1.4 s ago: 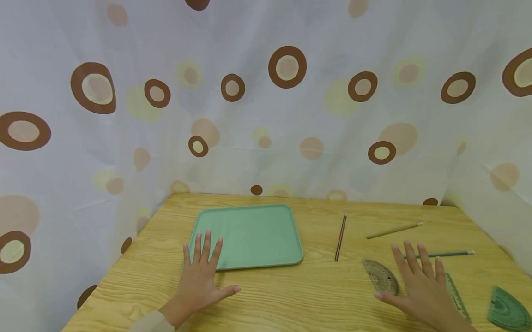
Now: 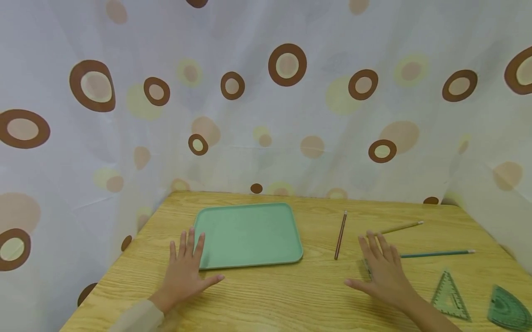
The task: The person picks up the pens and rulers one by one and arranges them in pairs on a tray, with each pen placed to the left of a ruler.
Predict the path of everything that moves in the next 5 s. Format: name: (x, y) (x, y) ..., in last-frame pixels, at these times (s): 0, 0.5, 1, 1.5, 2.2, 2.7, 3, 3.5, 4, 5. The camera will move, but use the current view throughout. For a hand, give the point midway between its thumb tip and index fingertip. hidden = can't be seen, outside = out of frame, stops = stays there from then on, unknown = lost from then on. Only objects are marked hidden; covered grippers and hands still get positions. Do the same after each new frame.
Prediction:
left hand: (223, 250) (219, 250) (212, 249) stops

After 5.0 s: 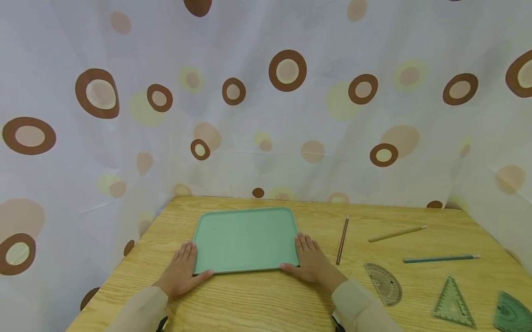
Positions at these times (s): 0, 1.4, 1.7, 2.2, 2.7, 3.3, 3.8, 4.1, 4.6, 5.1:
green plastic tray: (248, 240) (246, 239) (247, 239) (246, 239) (247, 239) (248, 241) (250, 244) (252, 245) (254, 247) (256, 248)

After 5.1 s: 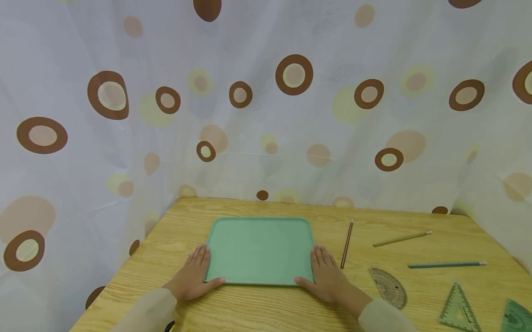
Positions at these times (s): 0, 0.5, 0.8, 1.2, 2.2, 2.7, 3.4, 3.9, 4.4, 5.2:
green plastic tray: (260, 250) (264, 251) (266, 252) (269, 253) (275, 257) (278, 259) hidden hidden hidden (282, 265)

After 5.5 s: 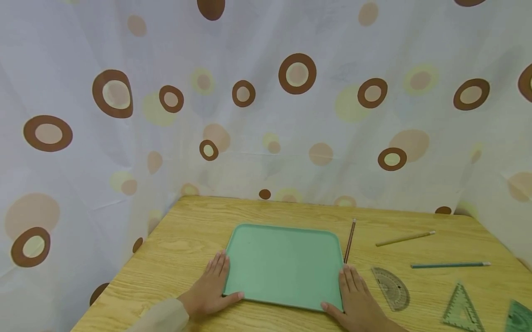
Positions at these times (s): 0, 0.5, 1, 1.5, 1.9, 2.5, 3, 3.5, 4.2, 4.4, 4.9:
green plastic tray: (285, 265) (285, 269) (286, 271) (286, 274) stops

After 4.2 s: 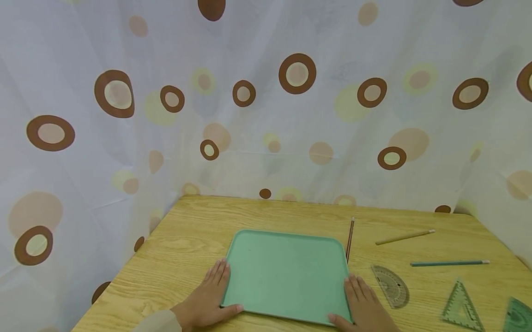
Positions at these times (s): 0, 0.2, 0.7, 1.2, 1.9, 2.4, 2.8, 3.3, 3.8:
right hand: (341, 291) (344, 283) (350, 261) (357, 247) (358, 237) (359, 232) stops

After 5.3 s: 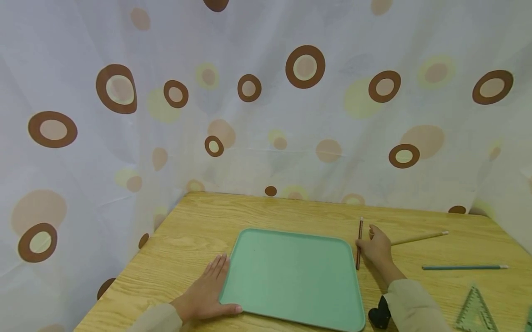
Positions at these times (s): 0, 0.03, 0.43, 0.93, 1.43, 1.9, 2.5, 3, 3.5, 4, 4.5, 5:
red striped pencil: (359, 243) (360, 244) (363, 246) (366, 245) (366, 246) (364, 247) (365, 248) (369, 251) (371, 249) (367, 246) (364, 245) (355, 245)

